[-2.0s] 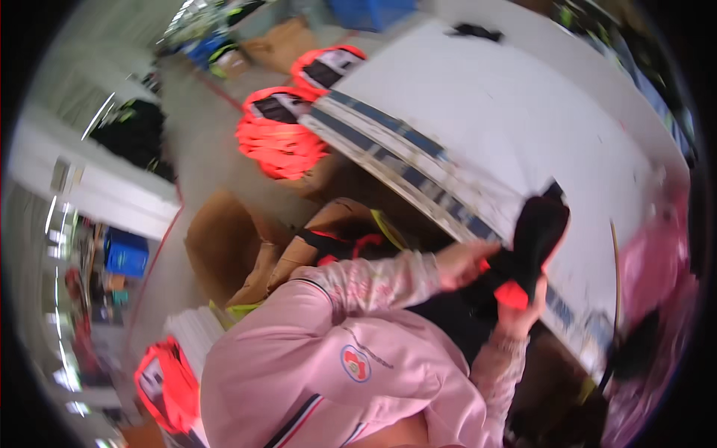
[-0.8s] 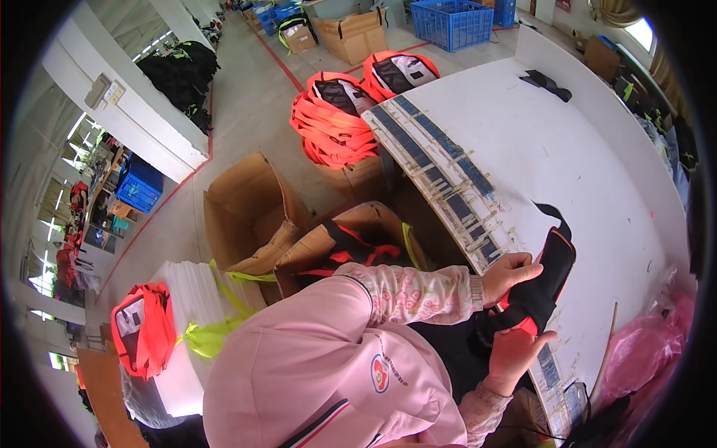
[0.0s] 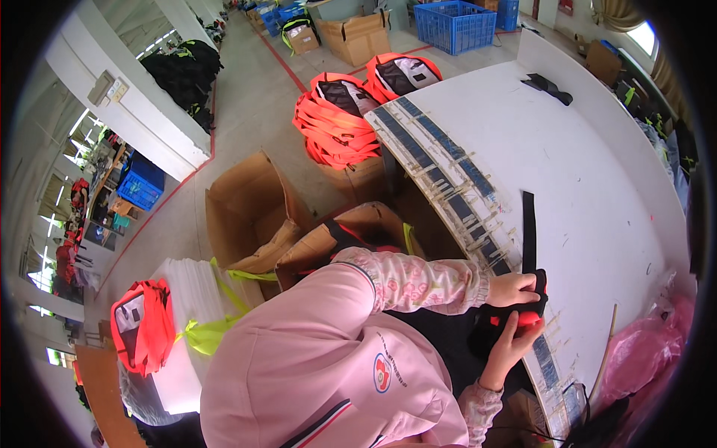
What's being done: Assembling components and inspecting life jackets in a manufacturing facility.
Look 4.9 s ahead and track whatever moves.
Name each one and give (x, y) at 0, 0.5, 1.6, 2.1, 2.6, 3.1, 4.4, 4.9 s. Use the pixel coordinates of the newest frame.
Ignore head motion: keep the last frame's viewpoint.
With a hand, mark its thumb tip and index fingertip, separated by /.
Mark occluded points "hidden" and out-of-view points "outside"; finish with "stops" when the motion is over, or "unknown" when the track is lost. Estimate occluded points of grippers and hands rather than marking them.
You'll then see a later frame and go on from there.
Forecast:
black and red padded strap: (524, 305) (511, 268) (437, 203) (430, 257) (424, 213) (342, 229) (353, 246) (347, 248)
left hand: (535, 302)/(529, 299) (531, 258)/(525, 253) (455, 170)/(455, 175) (460, 243)/(449, 245) (437, 177)/(427, 182) (336, 192)/(323, 196) (327, 236)/(333, 228) (321, 238)/(321, 237)
right hand: (518, 315)/(536, 314) (501, 293)/(498, 297) (432, 298)/(448, 283) (429, 278)/(441, 283) (421, 255)/(429, 268) (383, 261)/(385, 249) (397, 245)/(388, 231) (398, 219)/(391, 211)

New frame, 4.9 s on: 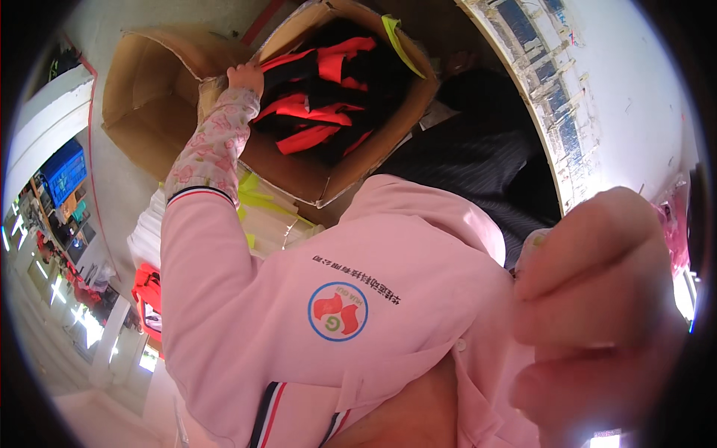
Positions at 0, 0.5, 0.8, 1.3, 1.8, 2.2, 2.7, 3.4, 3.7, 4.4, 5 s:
black and red padded strap: (298, 67) (280, 92) (274, 91) (316, 102) hidden hidden hidden hidden hidden hidden hidden
cardboard box of padded straps: (336, 101) (336, 101) (336, 101) (336, 101) (333, 104) (334, 112) (306, 107) (269, 104) (258, 112) (113, 228) hidden
left hand: (256, 75)/(255, 72) (275, 116)/(277, 101) (257, 115)/(258, 105) (320, 140)/(315, 134) (261, 74)/(247, 62) (273, 73)/(261, 75) (202, 53)/(187, 61) (135, 73)/(127, 75) (135, 96)/(128, 93) unknown
right hand: (551, 372)/(547, 367) (529, 169)/(519, 121) (505, 100)/(498, 68) (462, 118)/(454, 103) (449, 118)/(446, 110) (453, 110)/(448, 104) (450, 89)/(450, 88) (386, 78)/(387, 77) (358, 56)/(356, 55) outside unknown

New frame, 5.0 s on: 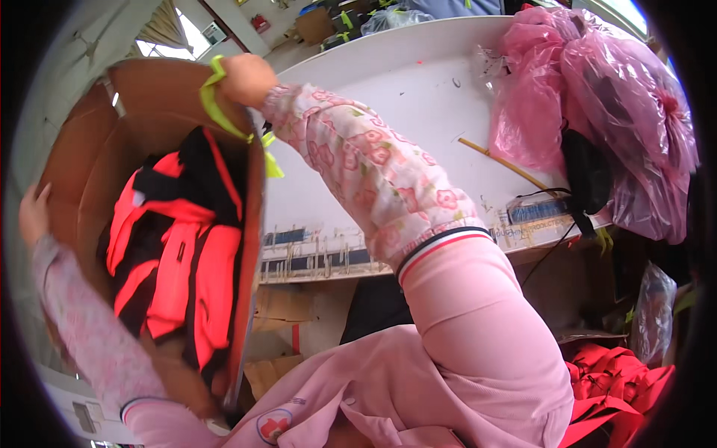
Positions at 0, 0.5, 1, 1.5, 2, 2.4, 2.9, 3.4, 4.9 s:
cardboard box of padded straps: (162, 235) (286, 170) (279, 155) stops
black mesh pouch with straps: (586, 170) (586, 170) (586, 170) (586, 170) (591, 160) (558, 175) (561, 164) (565, 157) (549, 140)
wooden stick: (506, 166) (506, 166) (506, 166) (506, 166) (506, 166) (506, 166) (506, 166) (489, 182) (466, 202)
loose pink plastic bag: (529, 106) (529, 106) (529, 106) (529, 106) (529, 106) (529, 106) (529, 106) (529, 106) (585, 85)
left hand: (41, 189)/(31, 186) (273, 100)/(267, 91) (277, 107)/(278, 100) (418, 182)/(419, 172) (465, 229)/(472, 207) unknown
right hand: (226, 85)/(229, 78) (363, 199)/(376, 178) (438, 201)/(443, 188) (579, 173)/(591, 163) (616, 173)/(617, 165) (587, 190)/(588, 183) (586, 177)/(587, 170) (573, 194)/(578, 185) unknown

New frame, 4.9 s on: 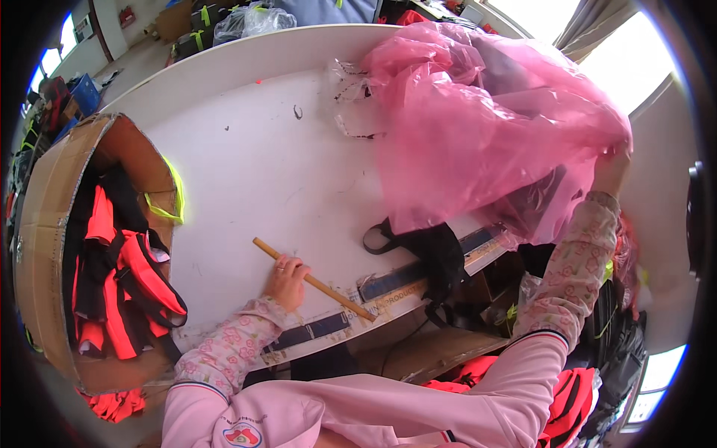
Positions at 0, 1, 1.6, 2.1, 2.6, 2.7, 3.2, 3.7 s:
loose pink plastic bag: (476, 129) (448, 134) (465, 115) (473, 164) (438, 174) (425, 159) stops
left hand: (299, 283)/(307, 272) (296, 283)/(305, 272) (301, 282)/(308, 272) (300, 279)/(308, 270) (300, 277)/(307, 268) (299, 279)/(306, 269) (286, 286)/(295, 275) (274, 277)/(280, 268)
right hand: (620, 137)/(617, 127) (469, 95)/(474, 90) (567, 102)/(559, 93) (549, 237)/(551, 222) (574, 240)/(578, 228) (581, 241)/(584, 232) (567, 262)/(584, 263) (564, 236)/(573, 234)

